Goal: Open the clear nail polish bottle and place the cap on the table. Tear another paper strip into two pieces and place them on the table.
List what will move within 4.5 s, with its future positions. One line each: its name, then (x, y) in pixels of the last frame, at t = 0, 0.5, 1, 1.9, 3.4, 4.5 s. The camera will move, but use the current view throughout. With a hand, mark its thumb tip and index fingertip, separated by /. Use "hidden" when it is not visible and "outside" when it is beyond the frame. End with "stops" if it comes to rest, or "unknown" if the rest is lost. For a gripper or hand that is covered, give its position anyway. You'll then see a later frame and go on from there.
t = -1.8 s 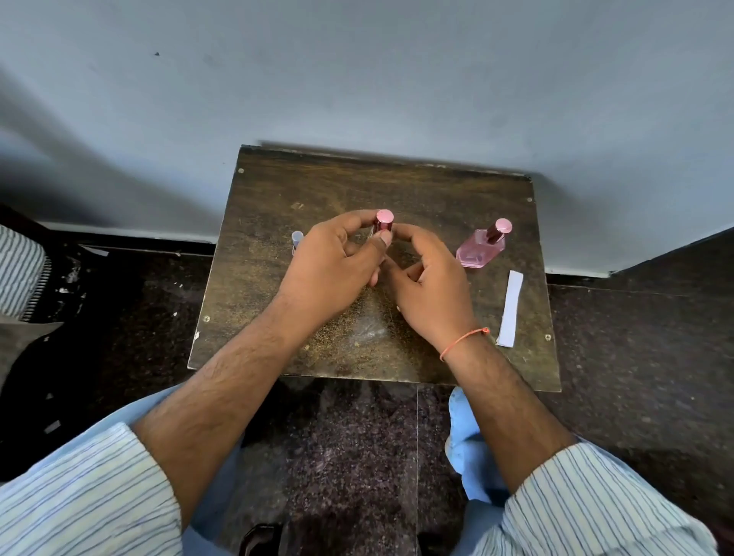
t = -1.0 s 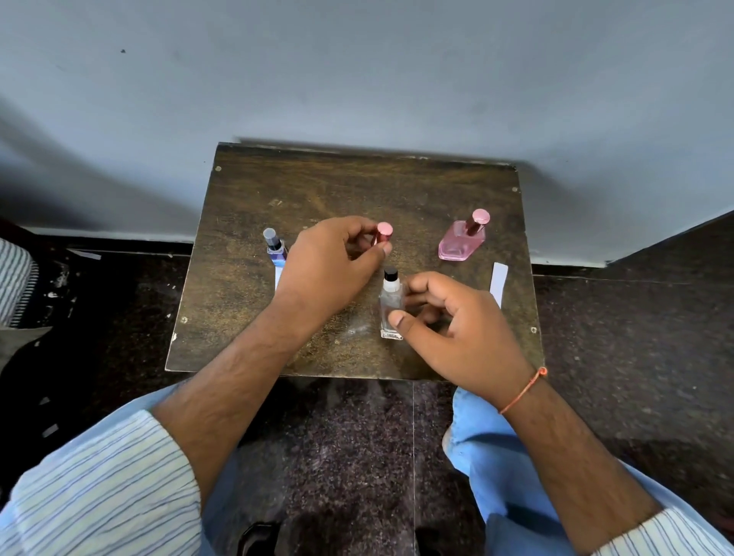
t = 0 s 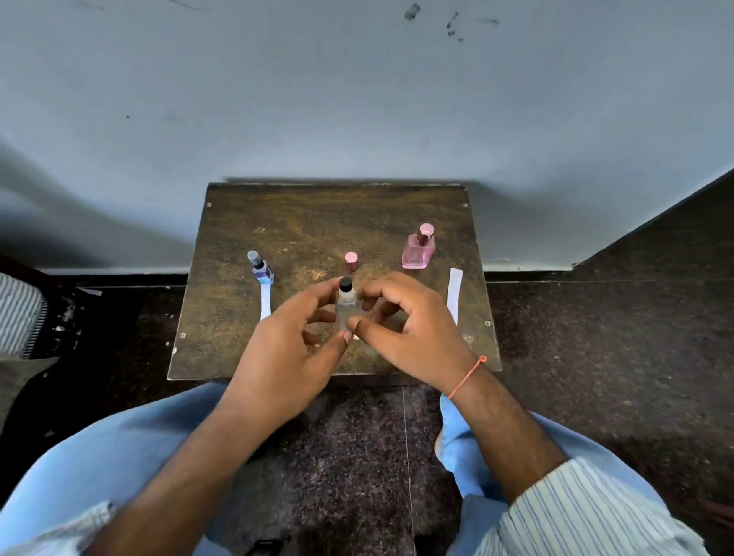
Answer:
wide white paper strip: (454, 293) (454, 293) (450, 295) (479, 304) (388, 332) (395, 341)
left hand: (350, 334)/(346, 279) (351, 320)/(354, 291) (352, 317)/(352, 278) (412, 371)/(418, 343) (392, 334)/(406, 345) (398, 350)/(412, 344)
right hand: (356, 322)/(357, 298) (417, 309)/(427, 293) (442, 310)/(456, 303) (482, 320)/(491, 307) (401, 388)/(397, 352) (428, 319)/(421, 318)

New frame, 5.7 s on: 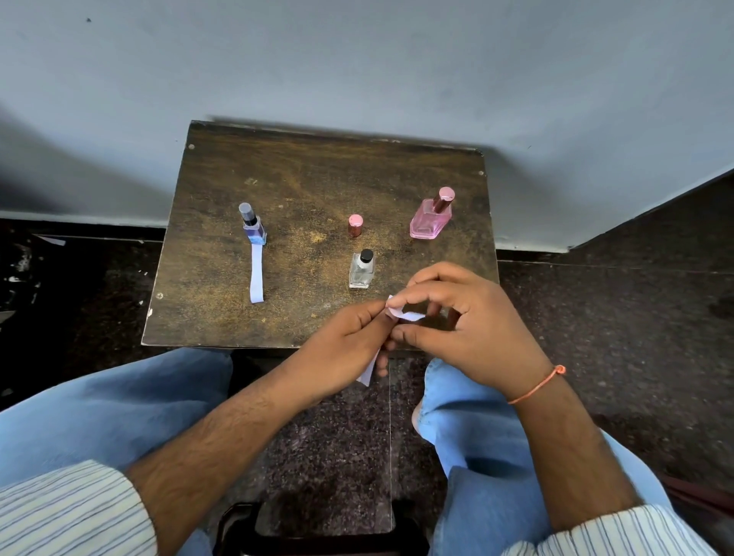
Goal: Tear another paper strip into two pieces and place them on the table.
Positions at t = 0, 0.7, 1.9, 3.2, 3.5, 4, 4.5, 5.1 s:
wide white paper strip: (370, 365) (378, 353) (376, 355) (396, 321) (395, 328) (463, 288) (470, 285) (459, 274)
narrow white paper strip: (407, 314) (421, 273) (475, 246) (428, 357) (427, 363) (414, 363) (353, 324) (333, 287)
left hand: (393, 310)/(401, 337) (393, 310)/(409, 337) (388, 317)/(413, 339) (422, 331)/(421, 341) (422, 342)/(421, 346) (408, 346)/(401, 346) (349, 307)/(350, 305) (329, 275)/(326, 281)
right hand: (399, 330)/(394, 302) (407, 302)/(411, 310) (449, 274)/(446, 273) (412, 300)/(409, 307) (415, 304)/(412, 302) (495, 259)/(489, 253) (484, 251)/(474, 244) (380, 292)/(382, 244)

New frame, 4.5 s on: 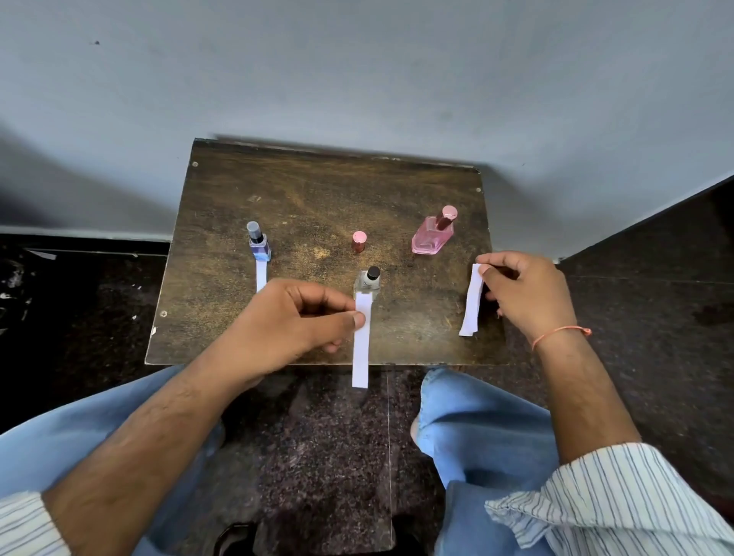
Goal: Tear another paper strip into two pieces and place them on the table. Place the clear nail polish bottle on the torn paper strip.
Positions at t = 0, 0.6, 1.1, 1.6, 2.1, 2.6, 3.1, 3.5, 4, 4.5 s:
clear glass bottle: (367, 284) (367, 284) (369, 283) (397, 284) (401, 288) (404, 283) (398, 287) (407, 294) (403, 292) (397, 293)
wide white paper strip: (473, 300) (460, 287) stops
narrow white paper strip: (361, 340) (339, 304) (340, 301) (334, 299) (340, 282) (343, 278) (348, 314) (342, 299) stops
left hand: (357, 324)/(358, 322) (335, 292)/(332, 298) (334, 287)/(339, 291) (330, 281)/(340, 290) (338, 286)/(339, 290) (334, 286)/(334, 286) (349, 295)/(356, 307) (339, 288)/(345, 296) stops
right hand: (484, 265)/(475, 259) (385, 308)/(387, 261) (365, 291)/(369, 268) (394, 268)/(373, 267) (411, 244)/(368, 277) (364, 280)/(358, 276) (360, 288)/(360, 296) (409, 239)/(381, 288) (404, 237)/(377, 281) (393, 246)/(392, 302)

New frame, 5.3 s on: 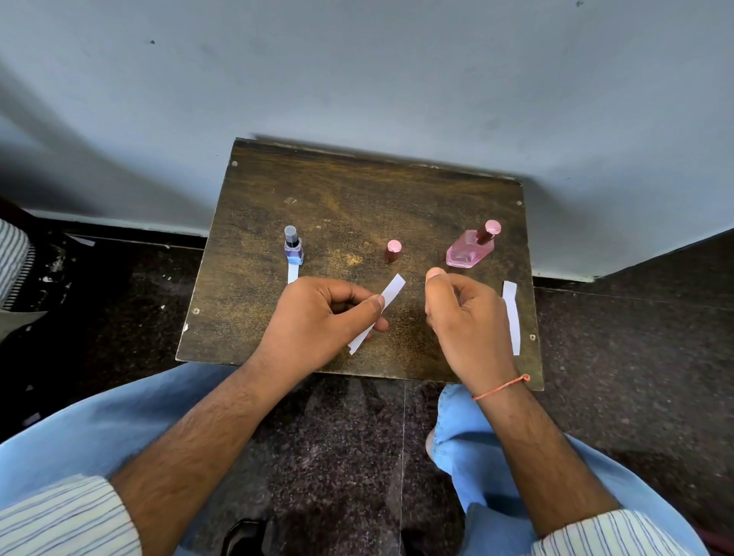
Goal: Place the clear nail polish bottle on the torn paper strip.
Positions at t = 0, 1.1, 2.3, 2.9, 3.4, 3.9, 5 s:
clear glass bottle: hidden hidden (464, 290) (476, 290) (439, 317) (435, 315) (445, 304)
narrow white paper strip: (377, 312) (375, 313) (390, 314) (389, 281) (388, 298) (393, 299) (384, 301)
left hand: (379, 296)/(385, 309) (383, 293)/(387, 305) (381, 311)/(386, 322) (371, 279)/(371, 279) (386, 280)/(377, 268) (377, 283)/(369, 249) (374, 283)/(372, 249)
right hand: (436, 267)/(439, 317) (434, 266)/(444, 318) (412, 293)/(419, 299) (426, 295)/(436, 297) (400, 330)/(413, 339) (399, 329)/(416, 334) (413, 312)/(420, 310)

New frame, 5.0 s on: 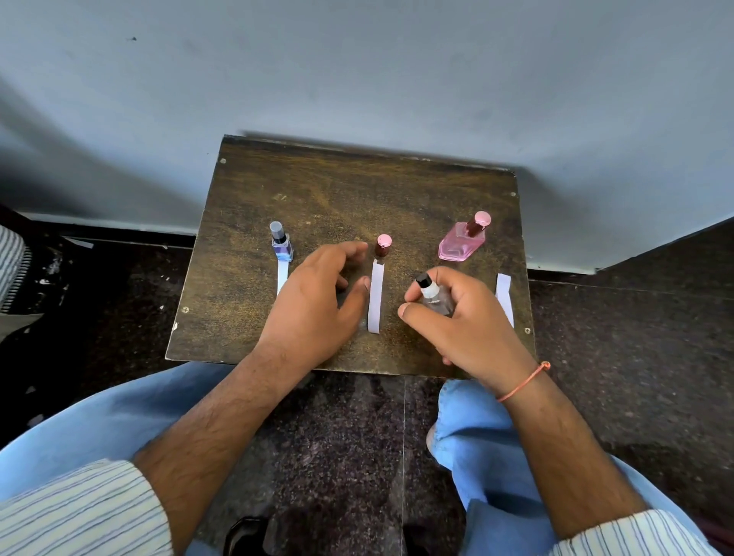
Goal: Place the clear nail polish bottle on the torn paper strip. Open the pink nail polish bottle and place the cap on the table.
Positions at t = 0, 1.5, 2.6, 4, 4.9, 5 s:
clear glass bottle: (435, 298) (432, 270) (415, 245) (383, 263) stops
pink metallic bottle cap: (383, 245) (399, 228) (399, 210) (391, 247) stops
left hand: (363, 278)/(361, 244) (387, 231)/(391, 224) (362, 283)/(369, 267) (375, 317)/(378, 267) (428, 325)/(416, 317) (439, 330)/(431, 321)
right hand: (402, 306)/(409, 304) (416, 277)/(420, 249) (403, 258)/(412, 231) (382, 271)/(393, 241) (422, 280)/(437, 292) (454, 281)/(477, 296)

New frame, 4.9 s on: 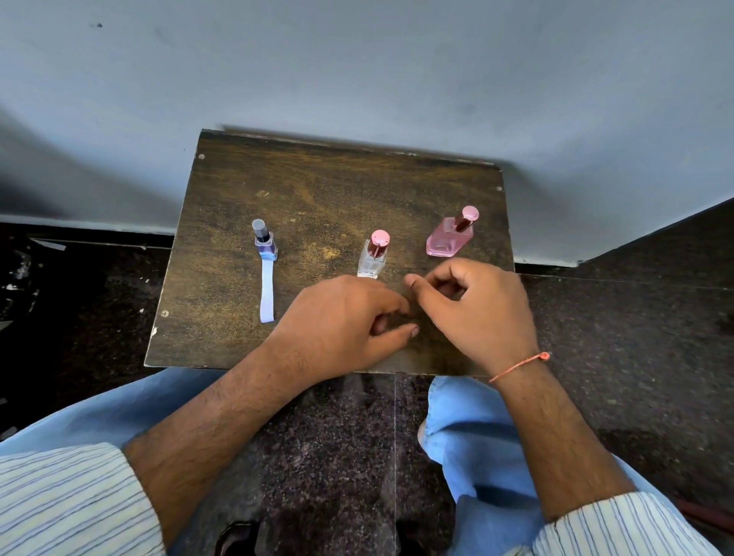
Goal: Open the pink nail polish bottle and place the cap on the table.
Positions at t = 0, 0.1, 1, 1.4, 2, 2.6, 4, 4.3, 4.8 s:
wide white paper strip: hidden hidden (507, 301) (476, 284) (464, 317) (479, 297) (478, 284) (473, 282) (463, 282)
left hand: (417, 323)/(406, 315) (428, 327)/(420, 318) (456, 333)/(455, 323) (448, 319)/(443, 291) (434, 319)/(436, 321) (435, 309)/(442, 327) (437, 302)/(444, 319) (436, 300)/(443, 316) (429, 302)/(436, 320)
right hand: (410, 277)/(425, 288) (443, 277)/(465, 291) (497, 290)/(501, 288) (467, 294)/(462, 297) (470, 310)/(466, 317) (478, 279)/(473, 281) (461, 279)/(456, 277) stops

